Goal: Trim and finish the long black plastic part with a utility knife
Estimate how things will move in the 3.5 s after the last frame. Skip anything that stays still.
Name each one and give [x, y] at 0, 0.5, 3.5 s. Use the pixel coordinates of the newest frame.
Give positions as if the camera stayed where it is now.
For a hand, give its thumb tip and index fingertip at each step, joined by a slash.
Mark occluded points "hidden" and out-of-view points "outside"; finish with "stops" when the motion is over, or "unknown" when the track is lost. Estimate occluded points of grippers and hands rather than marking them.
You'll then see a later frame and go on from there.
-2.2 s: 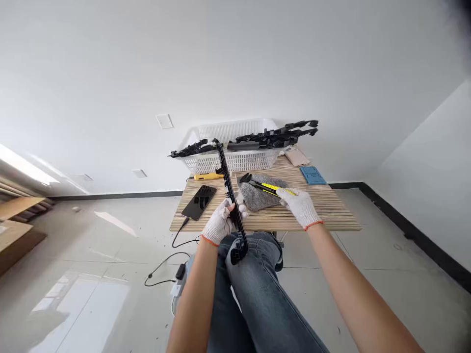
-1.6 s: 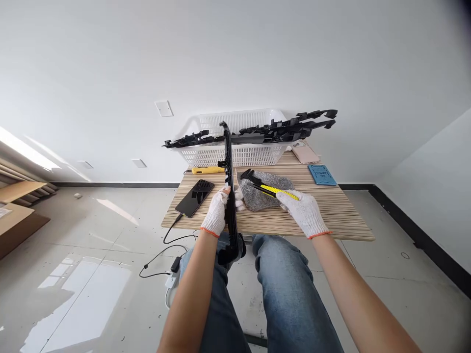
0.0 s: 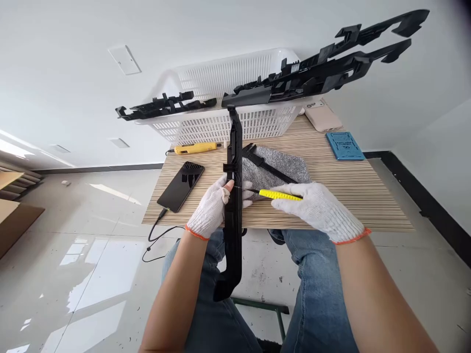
long black plastic part: [234, 199] [231, 203] [229, 207]

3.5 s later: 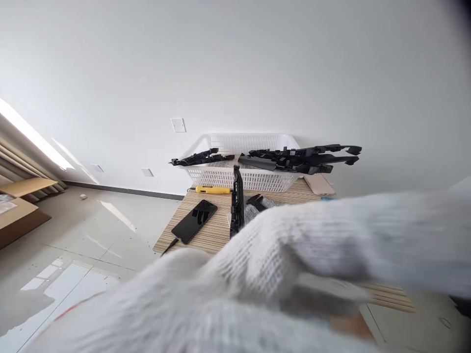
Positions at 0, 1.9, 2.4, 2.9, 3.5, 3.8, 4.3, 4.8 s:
long black plastic part: [236, 224] [236, 224] [236, 224] [232, 235] [226, 249] [223, 246] [224, 243] [231, 252]
yellow and black utility knife: hidden [261, 248] [262, 248] [264, 249] [282, 238] stops

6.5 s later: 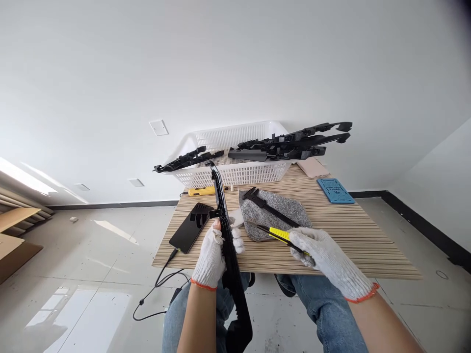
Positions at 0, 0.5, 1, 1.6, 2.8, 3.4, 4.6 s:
long black plastic part: [229, 251] [234, 253] [234, 258] [235, 260] [231, 259] [234, 264] [238, 262]
yellow and black utility knife: [280, 235] [273, 254] [269, 251] [272, 245] [292, 232] [284, 239] [265, 229]
left hand: [223, 215]/[231, 223] [235, 218]/[230, 225] [237, 219]/[233, 224] [239, 222]/[231, 224] [232, 225]/[228, 226] [230, 222]/[226, 224] [235, 218]/[234, 216]
right hand: [281, 237]/[287, 247] [275, 249]/[285, 263] [273, 246]/[282, 262] [274, 240]/[285, 255] [283, 244]/[282, 242] [274, 249]/[271, 246] [267, 217]/[284, 236]

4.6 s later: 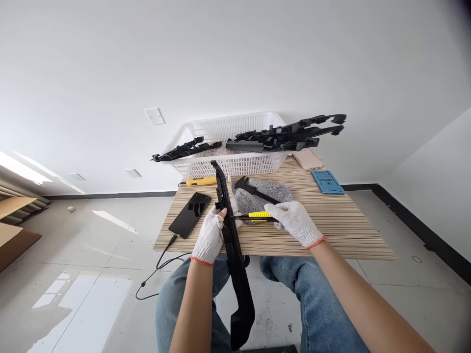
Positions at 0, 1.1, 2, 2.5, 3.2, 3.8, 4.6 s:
yellow and black utility knife: [259, 217] [260, 218] [262, 223] [262, 226] [263, 226] [264, 225] [264, 221]
right hand: [261, 206]/[276, 223] [264, 207]/[279, 223] [264, 211]/[280, 225] [265, 210]/[284, 224] [267, 210]/[284, 224] [268, 210]/[284, 225] [270, 207]/[290, 223]

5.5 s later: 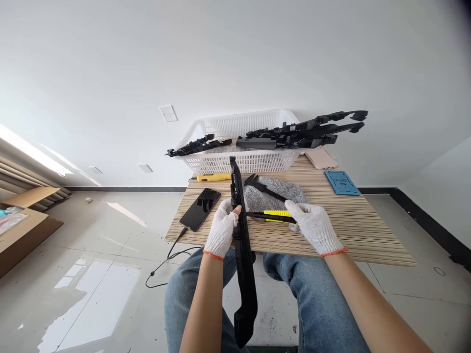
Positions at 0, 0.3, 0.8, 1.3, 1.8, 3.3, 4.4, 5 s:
left hand: [244, 204]/[241, 203] [244, 204]/[241, 203] [240, 207]/[233, 205] [241, 204]/[237, 202] [242, 204]/[237, 203] [238, 201]/[235, 202] [239, 206]/[234, 192] [237, 206]/[232, 193]
right hand: [284, 202]/[301, 221] [283, 203]/[301, 221] [284, 204]/[292, 221] [285, 200]/[295, 218] [285, 199]/[294, 216] [282, 199]/[290, 215] [272, 194]/[282, 210] [269, 196]/[281, 213]

